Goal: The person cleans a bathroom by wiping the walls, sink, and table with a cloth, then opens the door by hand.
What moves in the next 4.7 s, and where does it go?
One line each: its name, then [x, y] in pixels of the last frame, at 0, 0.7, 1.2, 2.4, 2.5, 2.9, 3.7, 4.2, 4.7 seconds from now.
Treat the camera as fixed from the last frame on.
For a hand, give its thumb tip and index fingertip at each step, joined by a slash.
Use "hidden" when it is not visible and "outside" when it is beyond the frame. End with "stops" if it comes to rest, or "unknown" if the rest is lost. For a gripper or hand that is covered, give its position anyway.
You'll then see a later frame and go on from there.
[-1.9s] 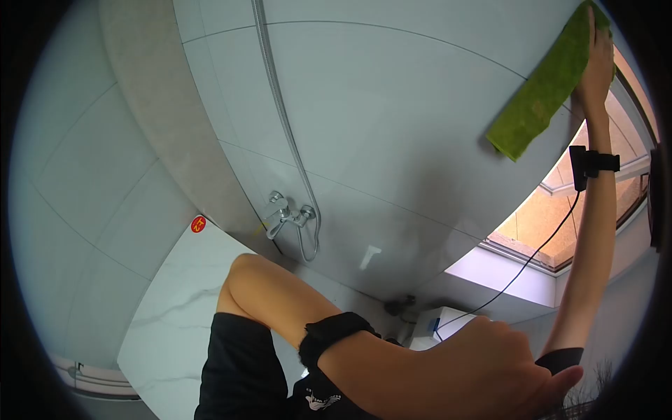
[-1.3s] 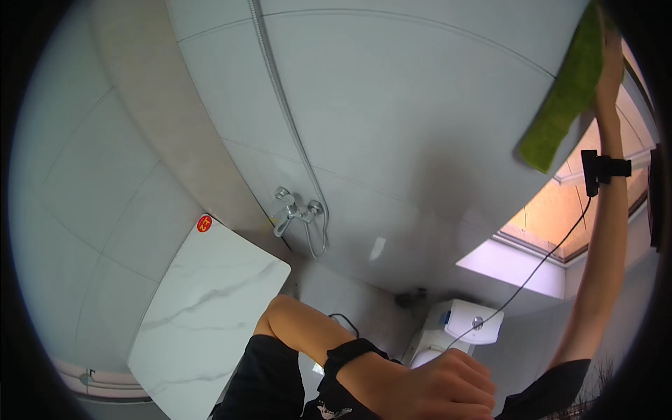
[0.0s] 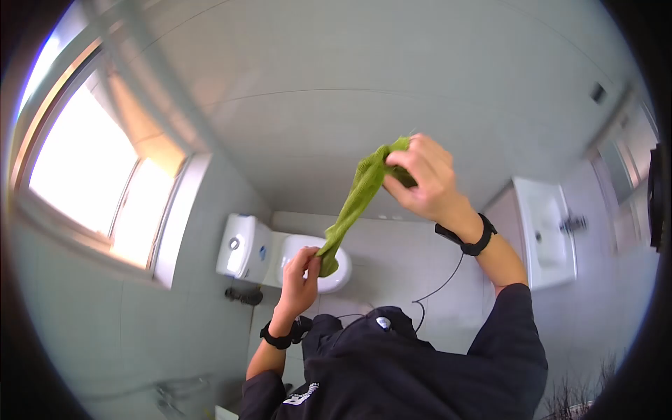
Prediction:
green cloth: [357, 199] [383, 236] [448, 265] [552, 263] [551, 246] [535, 218] [518, 211] [509, 181] [506, 176]
left hand: [316, 258]/[319, 253] [331, 242]/[337, 225] [363, 245]/[363, 241] [540, 218]/[542, 216] [537, 207]/[538, 206] [514, 190]/[514, 190] [513, 208]/[517, 196] [503, 178]/[508, 166] [501, 170]/[505, 159]
right hand: [385, 168]/[395, 160] [437, 257]/[450, 257] [487, 276]/[497, 276] [558, 298]/[559, 299] [558, 284]/[559, 286] [547, 249]/[547, 250] [510, 224]/[518, 215] [505, 193]/[510, 182] [503, 188]/[505, 178]

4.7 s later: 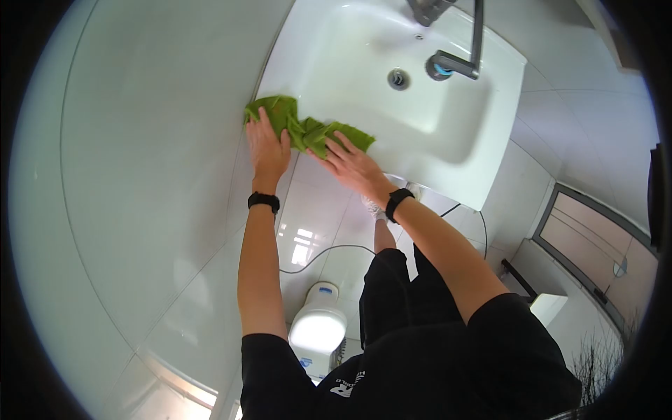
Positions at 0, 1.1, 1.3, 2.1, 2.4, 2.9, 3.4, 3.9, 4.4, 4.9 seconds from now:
green cloth: [304, 129] [475, 202] [489, 217] [595, 262] [617, 277] hidden hidden hidden hidden hidden
left hand: [284, 131]/[258, 109] [446, 229]/[457, 202] [447, 227]/[449, 203] [608, 275]/[608, 254] [636, 287]/[645, 266] unknown
right hand: [334, 164]/[310, 149] [492, 224]/[491, 207] [527, 222]/[525, 210] [593, 263]/[596, 257] [616, 269]/[618, 263] unknown

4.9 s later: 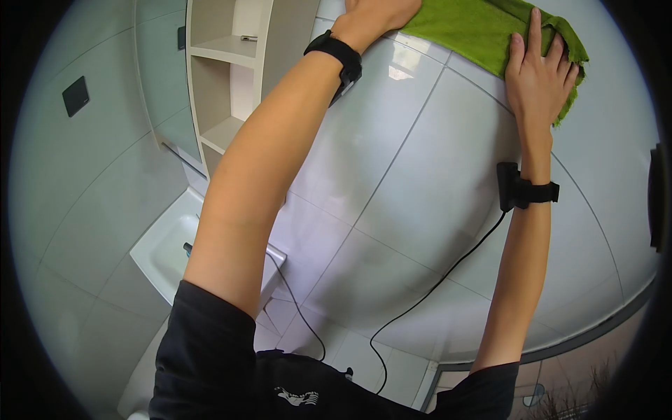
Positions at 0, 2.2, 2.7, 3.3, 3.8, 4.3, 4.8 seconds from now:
green cloth: [483, 31] hidden [446, 188] [613, 140] [601, 186] [560, 260] [618, 227]

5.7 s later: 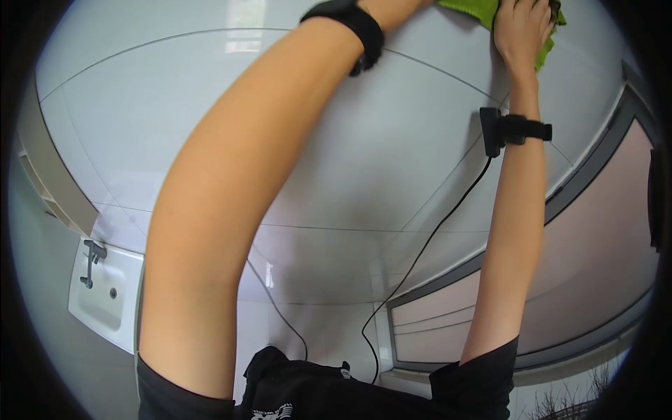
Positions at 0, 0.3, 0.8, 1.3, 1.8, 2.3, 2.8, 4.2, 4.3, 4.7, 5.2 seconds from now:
green cloth: [485, 10] [474, 55] [409, 187] [516, 90] [558, 116] [559, 136] [558, 126] [476, 202] [483, 199] [558, 136] [537, 175]
left hand: outside [455, 46]/outside [381, 198]/[401, 175] [510, 97]/[524, 61] [553, 115]/[564, 91] [560, 132]/[568, 111] [561, 119]/[567, 97] [468, 210]/[474, 196] [476, 202]/[483, 187] [560, 126]/[570, 106] [533, 180]/[540, 166]
right hand: outside [493, 52]/[517, 31] [422, 185]/[440, 161] [522, 89]/[532, 63] [566, 106]/[577, 91] [571, 130]/[581, 119] [565, 128]/[577, 117] [476, 202]/[481, 190] [483, 198]/[487, 186] [559, 133]/[571, 123] [534, 170]/[546, 163]

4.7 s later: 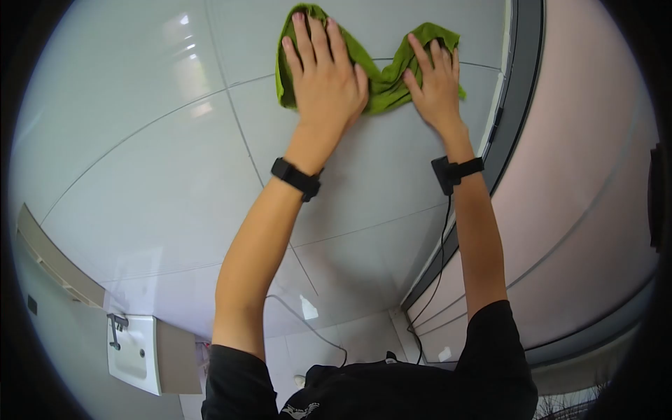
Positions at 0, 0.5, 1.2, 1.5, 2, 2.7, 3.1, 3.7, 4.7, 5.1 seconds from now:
green cloth: [378, 82] [436, 152] [451, 161] [450, 74] [454, 91] [460, 139] [427, 162] [286, 66] [197, 99] [172, 145]
left hand: [356, 67]/[331, 24] [425, 164]/[429, 139] [442, 172]/[450, 146] [446, 85]/[445, 54] [443, 98]/[445, 70] [448, 144]/[456, 126] [418, 159]/[417, 136] [266, 50]/[248, 19] [166, 101]/[143, 81] [162, 153]/[147, 127]
right hand: [403, 73]/[408, 40] [437, 146]/[451, 125] [441, 163]/[460, 141] [447, 83]/[471, 58] [449, 87]/[476, 66] [454, 139]/[478, 124] [441, 170]/[458, 146] [301, 51]/[308, 16] [235, 91]/[227, 65] [189, 127]/[175, 104]

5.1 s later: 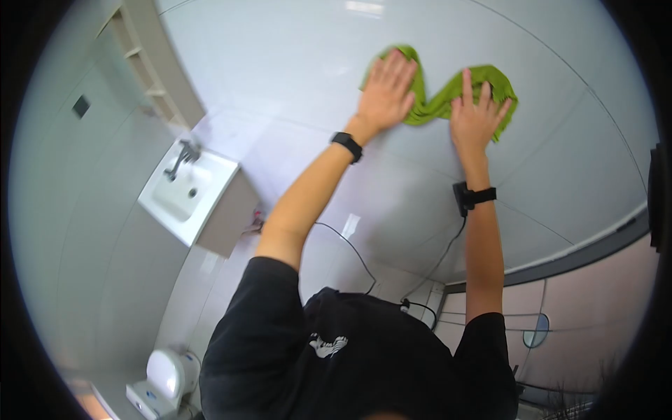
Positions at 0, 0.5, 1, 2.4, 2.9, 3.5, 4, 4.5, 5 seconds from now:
green cloth: [436, 102] [326, 183] [167, 295] [113, 325] [101, 356] [116, 399] [113, 419] [113, 417] hidden
left hand: [411, 95]/[412, 63] [271, 190]/[273, 182] [150, 317]/[147, 314] [108, 352]/[107, 352] [109, 384]/[106, 379] outside unknown
right hand: [458, 97]/[464, 72] [368, 169]/[365, 161] [200, 268]/[195, 264] [122, 291]/[120, 291] [94, 318]/[93, 320] [95, 369]/[97, 369] [95, 394]/[97, 395] [97, 397]/[99, 397] unknown

